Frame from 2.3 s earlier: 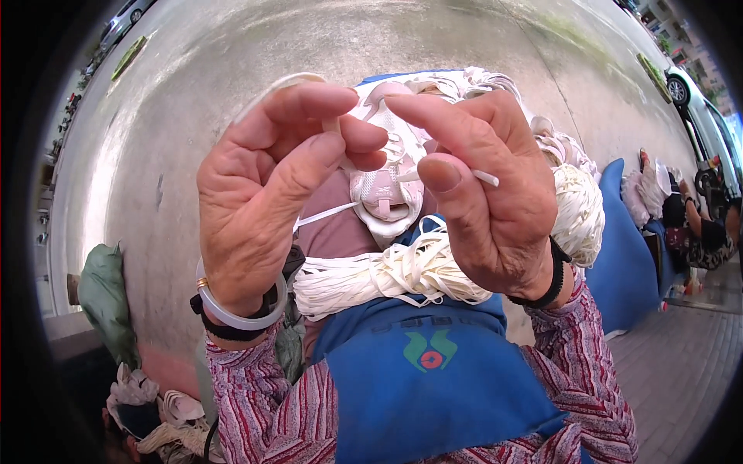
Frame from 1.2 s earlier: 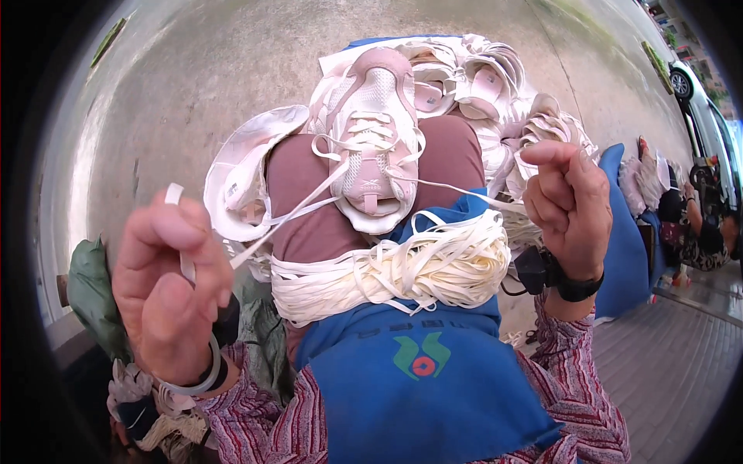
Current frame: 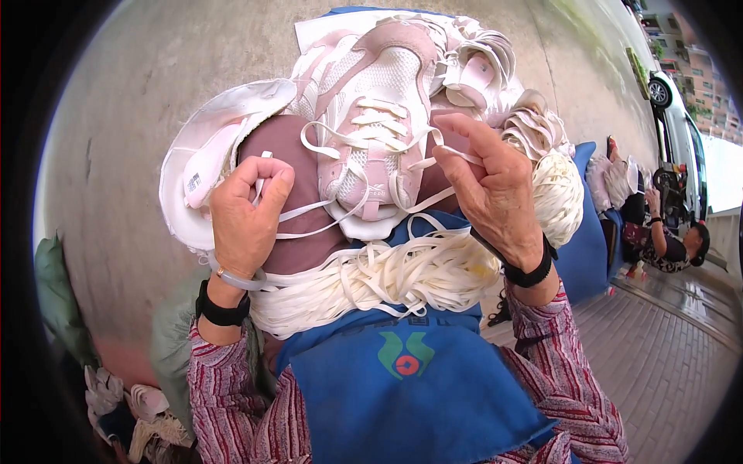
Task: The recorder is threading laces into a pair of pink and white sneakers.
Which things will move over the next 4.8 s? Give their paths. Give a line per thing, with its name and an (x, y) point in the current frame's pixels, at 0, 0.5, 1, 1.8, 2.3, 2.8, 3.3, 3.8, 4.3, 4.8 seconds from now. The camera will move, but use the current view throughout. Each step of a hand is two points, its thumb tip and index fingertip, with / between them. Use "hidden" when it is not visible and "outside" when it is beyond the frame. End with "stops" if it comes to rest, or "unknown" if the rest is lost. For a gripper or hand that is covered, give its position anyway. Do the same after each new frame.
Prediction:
left hand: (290, 174)/(286, 177) (276, 170)/(274, 169) (275, 169)/(274, 164) unknown
right hand: (440, 158)/(443, 129) (427, 191)/(426, 179) (443, 144)/(443, 135) (418, 149)/(421, 138) (409, 152)/(417, 145) (421, 132)/(434, 126) (416, 151)/(423, 142) (426, 143)/(442, 132) (415, 143)/(428, 153) (430, 144)/(441, 150)

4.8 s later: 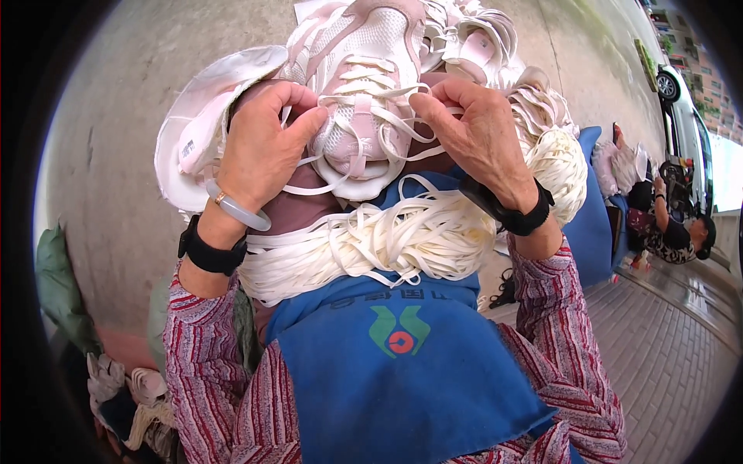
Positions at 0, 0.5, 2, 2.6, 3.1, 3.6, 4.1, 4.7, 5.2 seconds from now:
white flat shoelace: (365, 100) (367, 96) (371, 94) (370, 93) (371, 94) (359, 94) (352, 91) (366, 96) (369, 90)
left hand: (322, 111)/(312, 106) (326, 93)/(329, 100) (347, 95)/(329, 111) (331, 100)/(323, 113) (326, 101)/(320, 118) (335, 100)/(331, 112) stops
right hand: (420, 102)/(433, 111) (421, 101)/(426, 102) (455, 100)/(466, 106) (454, 107)/(462, 113) (469, 80)/(466, 79) (379, 80)/(381, 75) (368, 71)/(370, 68) (376, 63)/(383, 67) (366, 52)/(371, 63)

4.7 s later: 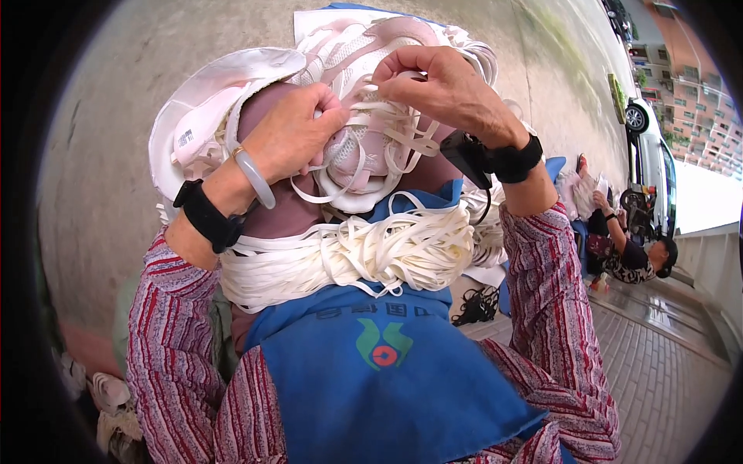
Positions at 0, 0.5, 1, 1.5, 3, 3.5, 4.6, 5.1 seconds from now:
pink and white sneaker upper: (366, 116) (372, 112) (376, 112) (377, 113) (379, 111) (376, 108) (372, 105) (380, 105)
left hand: (348, 112)/(335, 126) (347, 112)/(331, 125) (346, 107)/(340, 105) (356, 100)/(341, 96) (355, 106)/(365, 98) (348, 100)/(355, 93) (350, 56)/(339, 72) (349, 44)/(347, 61)
right hand: (388, 84)/(390, 89) (381, 72)/(381, 83) (378, 90)/(388, 104) (423, 70)/(421, 80) (398, 131)/(402, 122) (397, 132)/(405, 124) (364, 164)/(365, 116) (397, 129)/(408, 101)

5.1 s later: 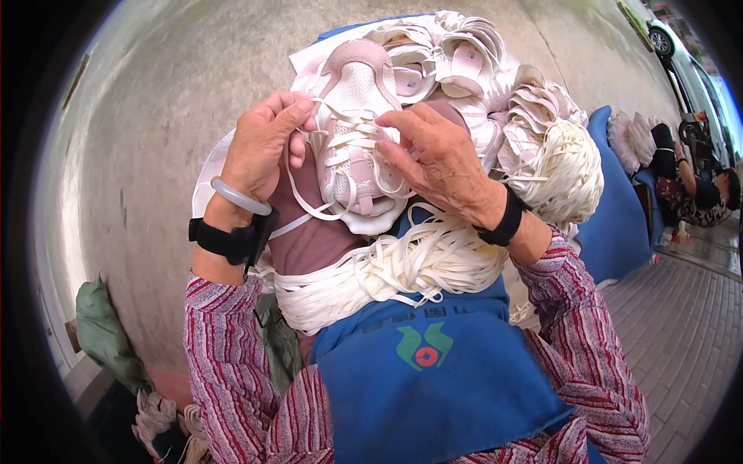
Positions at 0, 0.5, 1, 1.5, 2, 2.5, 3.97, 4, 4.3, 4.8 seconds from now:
left hand: (306, 95)/(317, 107) (308, 113)/(302, 139) (313, 113)/(305, 142) (313, 119)/(308, 145) (326, 123)/(318, 149) (331, 125)/(324, 149) (343, 118)/(337, 124) (341, 119)/(336, 122) (334, 145)/(329, 136) (331, 132)/(328, 124)
right hand: (382, 150)/(380, 121) (379, 126)/(386, 119) (372, 121)/(373, 114) (370, 123)/(369, 116) (380, 119)/(391, 113) (386, 113)/(392, 104) (401, 105)/(413, 103) (404, 106)/(416, 104) (385, 121)/(405, 125) (397, 94)/(411, 94)

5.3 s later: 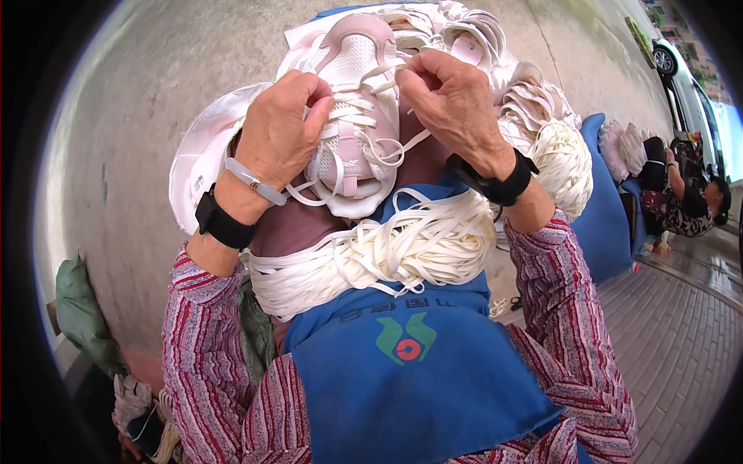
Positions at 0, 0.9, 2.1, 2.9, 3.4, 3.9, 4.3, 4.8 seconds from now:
white flat shoelace: (353, 109) (354, 106) (345, 111) (343, 116) (340, 115) stops
left hand: (330, 101)/(319, 95) (326, 95)/(324, 91) (328, 82)/(315, 86) (332, 94)/(315, 102) (302, 82)/(299, 93) (326, 92)/(316, 103) (326, 94)/(316, 103) (309, 79)/(302, 90)
right hand: (408, 79)/(411, 86) (412, 92)/(411, 95) (394, 87)/(386, 72) (361, 98)/(368, 86) (375, 94)/(369, 84) (377, 94)/(370, 91) (371, 100)/(366, 87) (368, 91)/(369, 85)

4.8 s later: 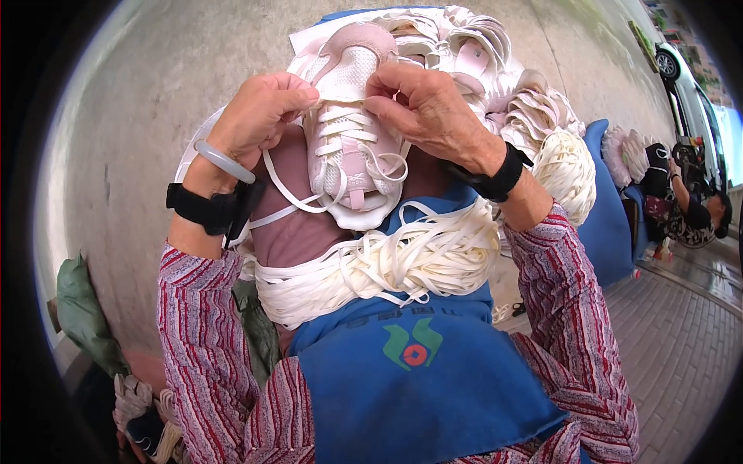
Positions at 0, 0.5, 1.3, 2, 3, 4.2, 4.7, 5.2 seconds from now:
right hand: (376, 102)/(377, 95) (378, 109)/(372, 101) (383, 116)/(384, 111) (384, 129)/(383, 114) (370, 126)/(377, 116) (413, 133)/(404, 128) (368, 120)/(376, 115) (372, 126)/(394, 138)

